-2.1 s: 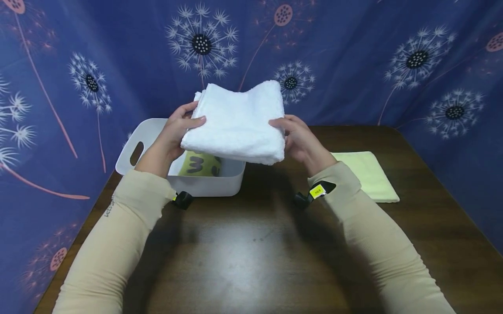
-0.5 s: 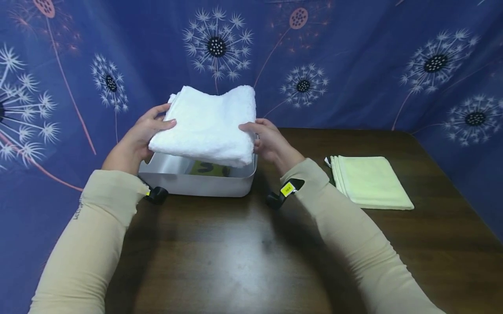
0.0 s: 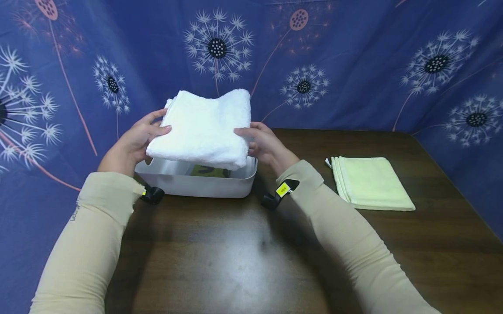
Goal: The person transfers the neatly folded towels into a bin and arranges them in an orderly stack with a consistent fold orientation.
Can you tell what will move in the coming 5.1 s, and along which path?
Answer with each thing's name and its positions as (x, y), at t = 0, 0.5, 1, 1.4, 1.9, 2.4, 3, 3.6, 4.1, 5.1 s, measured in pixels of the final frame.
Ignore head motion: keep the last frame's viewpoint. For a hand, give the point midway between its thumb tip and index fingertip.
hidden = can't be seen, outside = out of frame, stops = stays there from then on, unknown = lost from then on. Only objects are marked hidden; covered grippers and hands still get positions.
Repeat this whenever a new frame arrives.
white folded towel: (202, 130) (199, 134) (197, 140) (196, 148) (195, 146) (200, 155) stops
left hand: (173, 118) (171, 126) (173, 133) (176, 142) (177, 141) (166, 137) (181, 131) (203, 129) (218, 125) (243, 123)
right hand: (243, 126) (238, 133) (237, 140) (235, 145) (237, 147) (256, 131) (268, 130) (282, 132) (290, 131) (305, 127)

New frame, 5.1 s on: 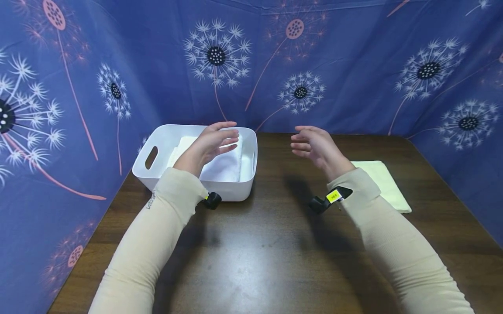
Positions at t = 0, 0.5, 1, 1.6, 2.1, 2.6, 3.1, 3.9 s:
left hand: (241, 127) (251, 129) (265, 131) (281, 135) (292, 138) (300, 140) (311, 144) (325, 152)
right hand: (301, 131) (311, 130) (320, 130) (337, 130) (347, 129) (356, 130) (368, 131) (382, 137)

